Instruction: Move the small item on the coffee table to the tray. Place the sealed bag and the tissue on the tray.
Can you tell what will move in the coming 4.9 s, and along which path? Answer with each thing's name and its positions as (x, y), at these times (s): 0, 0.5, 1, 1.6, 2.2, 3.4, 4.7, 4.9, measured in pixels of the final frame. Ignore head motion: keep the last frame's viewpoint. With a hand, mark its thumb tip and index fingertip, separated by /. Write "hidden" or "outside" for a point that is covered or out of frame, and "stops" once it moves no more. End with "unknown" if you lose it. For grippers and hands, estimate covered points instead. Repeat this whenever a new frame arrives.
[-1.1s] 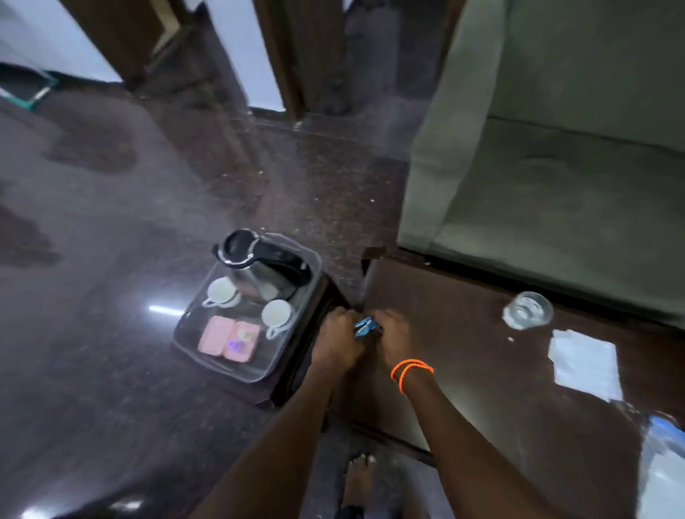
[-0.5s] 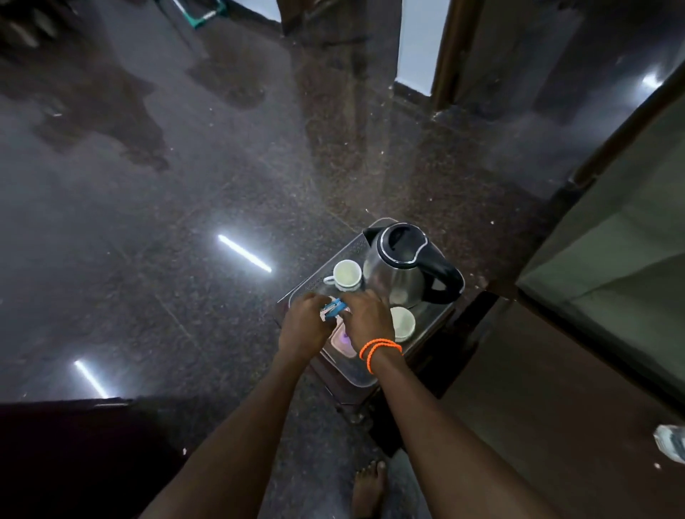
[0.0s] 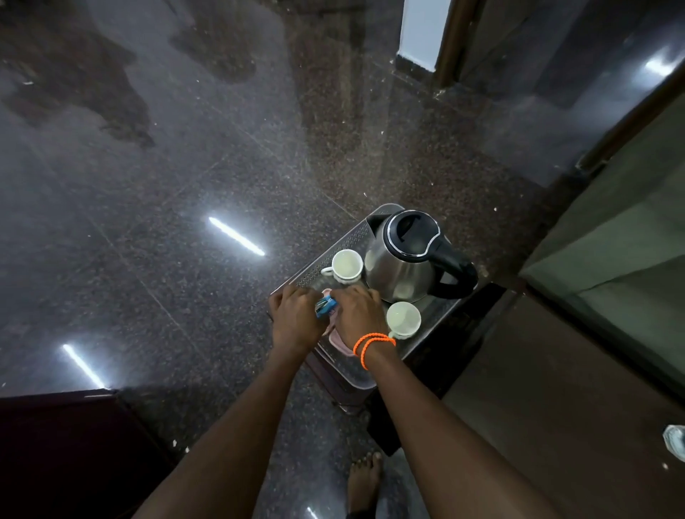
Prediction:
clear zip bag with blue seal and white contents: outside outside outside outside outside outside (407, 352) (381, 347)
left hand: (327, 316)/(321, 307) (405, 320)/(407, 308) outside outside outside outside (381, 318)/(382, 313) (358, 324)/(361, 313)
right hand: (338, 311)/(329, 298) (456, 346)/(443, 327) outside outside outside outside (463, 375)/(475, 377) (425, 366)/(441, 371)

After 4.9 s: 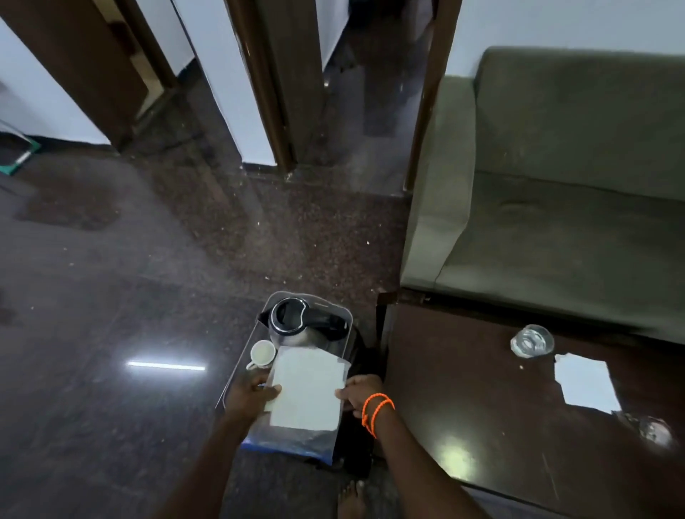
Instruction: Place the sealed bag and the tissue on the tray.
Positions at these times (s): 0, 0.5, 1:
clear zip bag with blue seal and white contents: (303, 401) (293, 396) (265, 407)
left hand: (280, 395)/(278, 386) (273, 391)/(272, 378) (244, 390)/(243, 385)
right hand: (334, 397)/(342, 394) (321, 392)/(328, 395) (294, 400)/(298, 403)

